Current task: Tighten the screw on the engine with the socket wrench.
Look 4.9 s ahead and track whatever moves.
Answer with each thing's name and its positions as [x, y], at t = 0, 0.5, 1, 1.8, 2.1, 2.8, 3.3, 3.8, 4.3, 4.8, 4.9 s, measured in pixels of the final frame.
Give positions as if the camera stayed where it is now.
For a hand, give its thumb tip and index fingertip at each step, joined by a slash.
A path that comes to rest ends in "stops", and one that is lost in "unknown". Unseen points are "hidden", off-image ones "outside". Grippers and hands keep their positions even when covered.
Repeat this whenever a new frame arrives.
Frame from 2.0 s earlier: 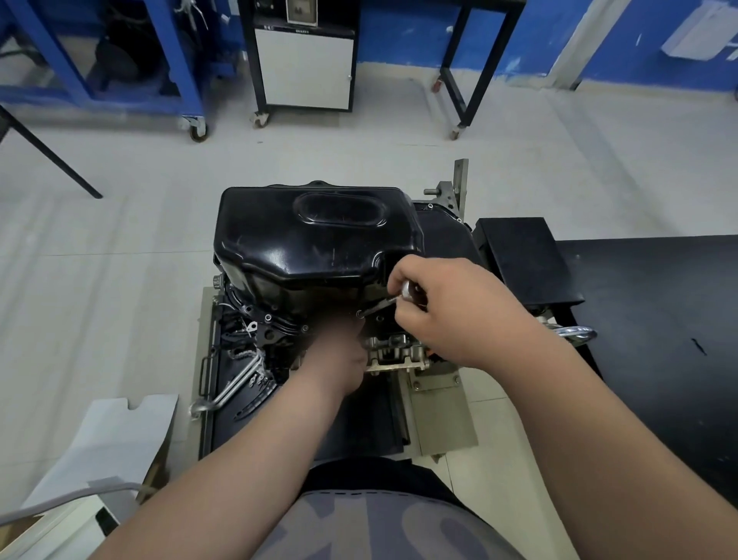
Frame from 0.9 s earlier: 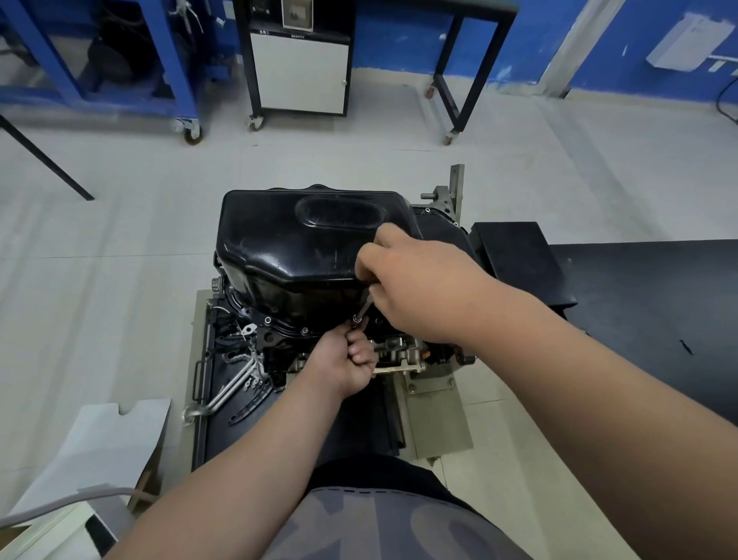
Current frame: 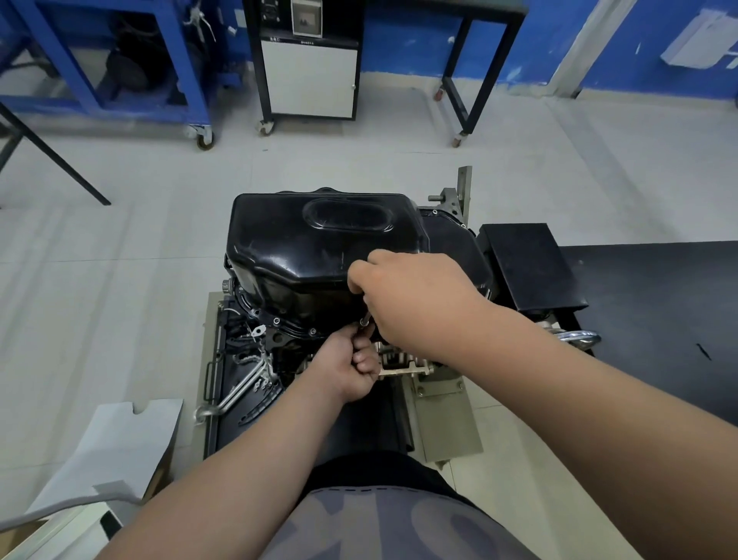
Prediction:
ratchet socket wrench with red handle: [369, 318] [350, 302] [370, 282] [376, 273] [379, 273] [376, 322] [381, 270] [374, 275] [384, 272] [374, 271] [376, 330]
left hand: [365, 330]/[363, 336] [361, 316]/[362, 319] [372, 301]/[361, 307] [386, 290]/[376, 298] [387, 289]/[372, 307] [370, 286]/[365, 293] [382, 286]/[367, 299] [385, 292]/[372, 309] [385, 292]/[378, 300] [384, 291]/[376, 303] [370, 294]/[373, 294]
right hand: [369, 285]/[357, 278] [362, 282]/[365, 276] [365, 282]/[376, 276] [374, 269]/[368, 256] [368, 279]/[391, 270] [357, 274]/[410, 277] [366, 273]/[398, 266] [370, 277]/[363, 256] [374, 278]/[367, 251] [365, 275]/[360, 240] [350, 278]/[370, 249]

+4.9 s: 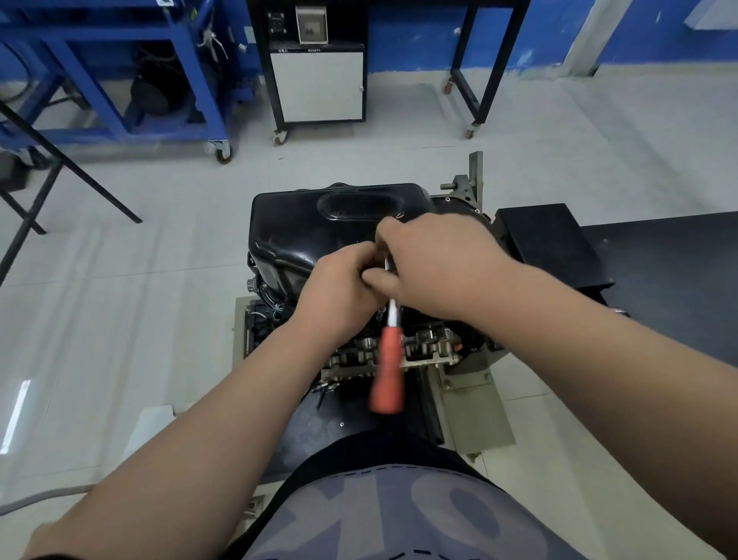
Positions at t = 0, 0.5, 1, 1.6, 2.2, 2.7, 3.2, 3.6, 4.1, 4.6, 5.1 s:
ratchet socket wrench with red handle: [393, 312] [412, 308] [390, 254] [390, 258] [398, 311] [394, 262] [391, 262] [398, 262] [397, 268] [394, 258] [396, 316]
left hand: [385, 277]/[389, 277] [381, 277]/[380, 285] [389, 273]/[388, 281] [402, 274]/[399, 287] [384, 278]/[377, 293] [400, 277]/[388, 290] [402, 280]/[390, 296] [402, 281]/[392, 284] [397, 284]/[396, 292] [396, 279]/[400, 279] [393, 283]/[395, 283]
right hand: [365, 262]/[382, 234] [361, 267]/[403, 259] [378, 259]/[404, 250] [378, 263]/[402, 254] [373, 260]/[419, 264] [380, 267]/[406, 259] [385, 267]/[381, 247] [389, 266]/[392, 249] [387, 271]/[389, 254] [378, 260]/[416, 258] [375, 262]/[415, 268]

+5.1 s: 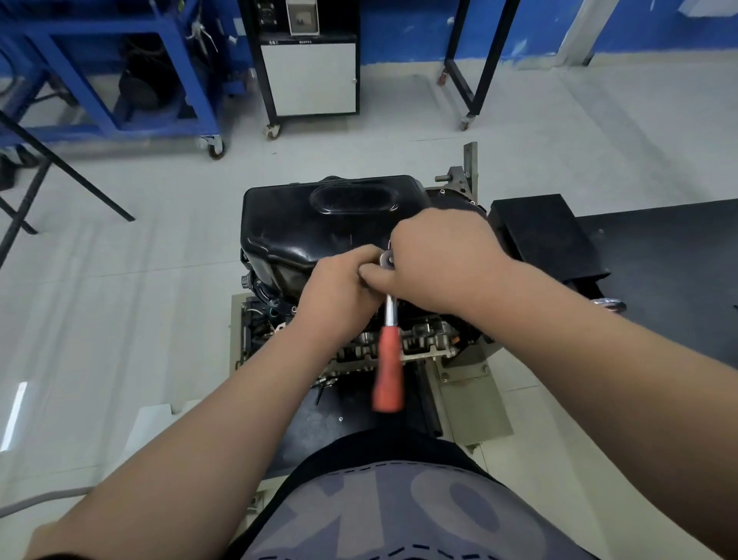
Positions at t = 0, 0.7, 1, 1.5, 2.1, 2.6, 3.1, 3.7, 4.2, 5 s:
ratchet socket wrench with red handle: [391, 309] [390, 259] [382, 261] [383, 260] [382, 256] [387, 255] [387, 260] [474, 238] [523, 230] [528, 209]
small metal screw: hidden hidden hidden hidden hidden [368, 357] [381, 342] [403, 327] [424, 318] [421, 315]
left hand: [387, 276]/[389, 276] [392, 275]/[379, 273] [382, 278]/[373, 288] [386, 274]/[371, 280] [356, 308]/[366, 286] [367, 356]/[374, 332] [382, 327]/[390, 331] [403, 328]/[409, 327] [426, 319]/[431, 319] [426, 310]/[430, 308]
right hand: [369, 255]/[409, 260] [386, 263]/[363, 229] [376, 269]/[365, 230] [382, 262]/[359, 233] [369, 255]/[408, 254] [377, 254]/[385, 249] [377, 259]/[411, 251] [450, 245]/[461, 245] [495, 241]/[513, 244] [501, 221]/[518, 223]

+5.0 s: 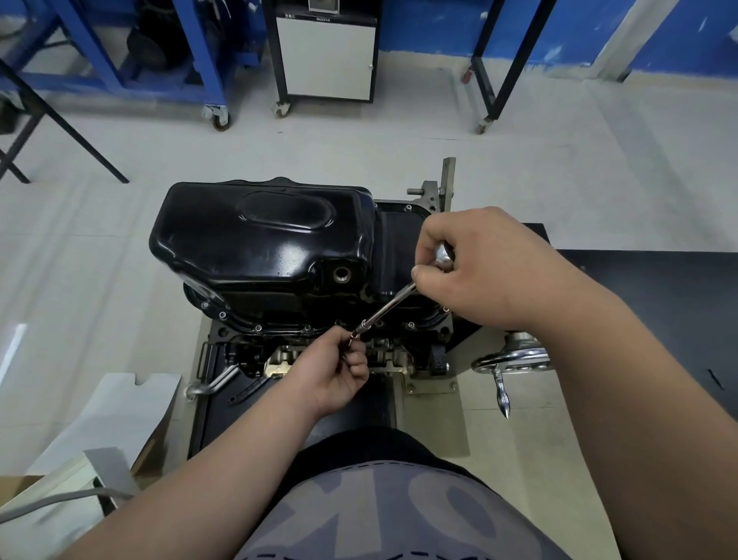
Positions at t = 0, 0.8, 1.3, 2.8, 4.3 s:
ratchet socket wrench with red handle: [441, 260] [441, 274] [449, 280] [344, 295] [332, 253]
small metal screw: [349, 342] [351, 343] [348, 350] [340, 324] hidden
left hand: [357, 337]/[359, 336] [350, 340]/[351, 344] [350, 343]/[350, 355] [347, 321]/[342, 326] [340, 279]/[323, 279]
right hand: [412, 268]/[426, 275] [411, 281]/[423, 289] [418, 289]/[429, 297] [336, 292]/[326, 283] [321, 263]/[347, 256]

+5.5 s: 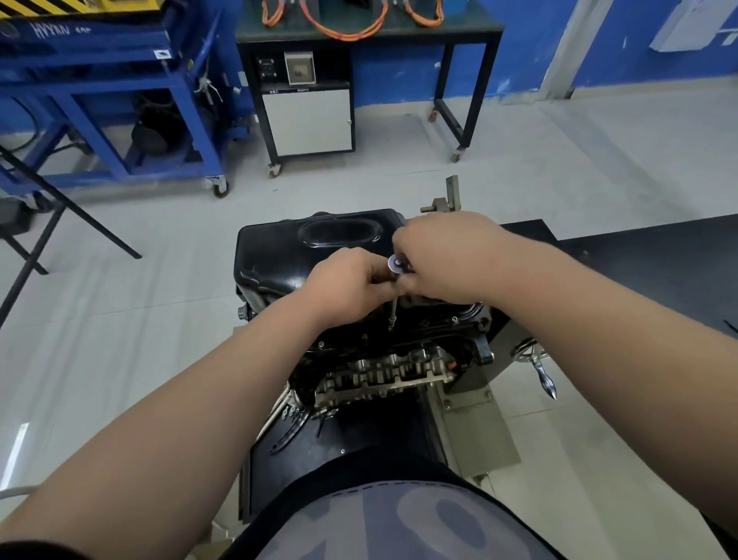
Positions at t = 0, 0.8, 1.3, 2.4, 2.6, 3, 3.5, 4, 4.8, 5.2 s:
ratchet socket wrench with red handle: [398, 266] [422, 307] [397, 266] [401, 253] [426, 306] [399, 310] [403, 271] [408, 273] [399, 323] [417, 321]
left hand: [408, 281]/[393, 297] [401, 280]/[391, 294] [405, 282]/[397, 294] [406, 280]/[390, 281] [401, 281]/[390, 281] [391, 283]/[390, 283] [404, 287]/[393, 292] [412, 288]/[396, 285] [388, 290]/[390, 292] [403, 288]/[395, 289]
right hand: [389, 268]/[410, 262] [390, 264]/[421, 264] [390, 266]/[409, 263] [389, 252]/[418, 250] [386, 264]/[416, 265] [385, 266]/[422, 268] [391, 273]/[415, 269] [395, 280]/[414, 263] [391, 276]/[425, 284] [387, 273]/[428, 276]

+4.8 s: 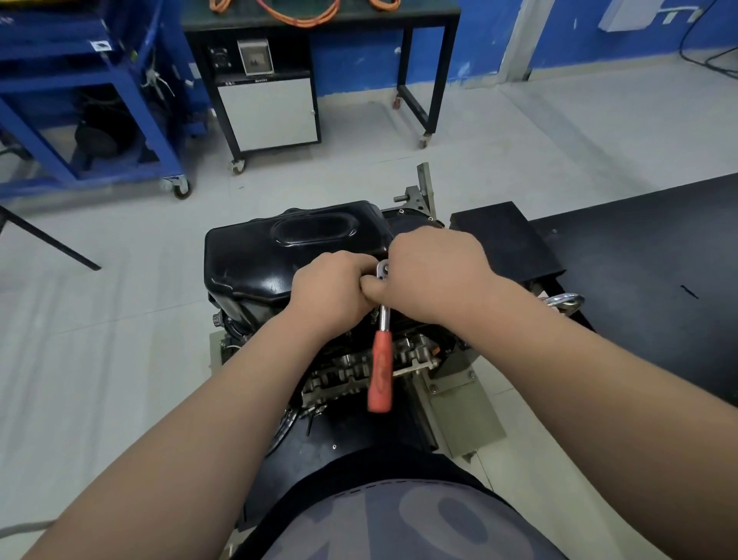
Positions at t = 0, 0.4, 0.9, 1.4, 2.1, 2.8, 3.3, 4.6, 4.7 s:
ratchet socket wrench with red handle: [383, 318] [401, 313] [386, 315] [385, 310] [380, 263] [381, 315] [396, 320] [382, 311] [385, 267]
left hand: [369, 284]/[371, 286] [384, 281]/[376, 283] [367, 282]/[371, 280] [372, 278]/[369, 277] [389, 281]/[371, 286] [373, 283]/[372, 284] [369, 285]/[369, 295] [374, 278]/[371, 281] [386, 282]/[376, 286]
right hand: [371, 271]/[406, 276] [367, 267]/[409, 267] [368, 265]/[403, 272] [365, 267]/[406, 268] [371, 261]/[377, 248] [371, 268]/[408, 273] [370, 272]/[403, 277] [367, 267]/[411, 270] [371, 273]/[391, 264]

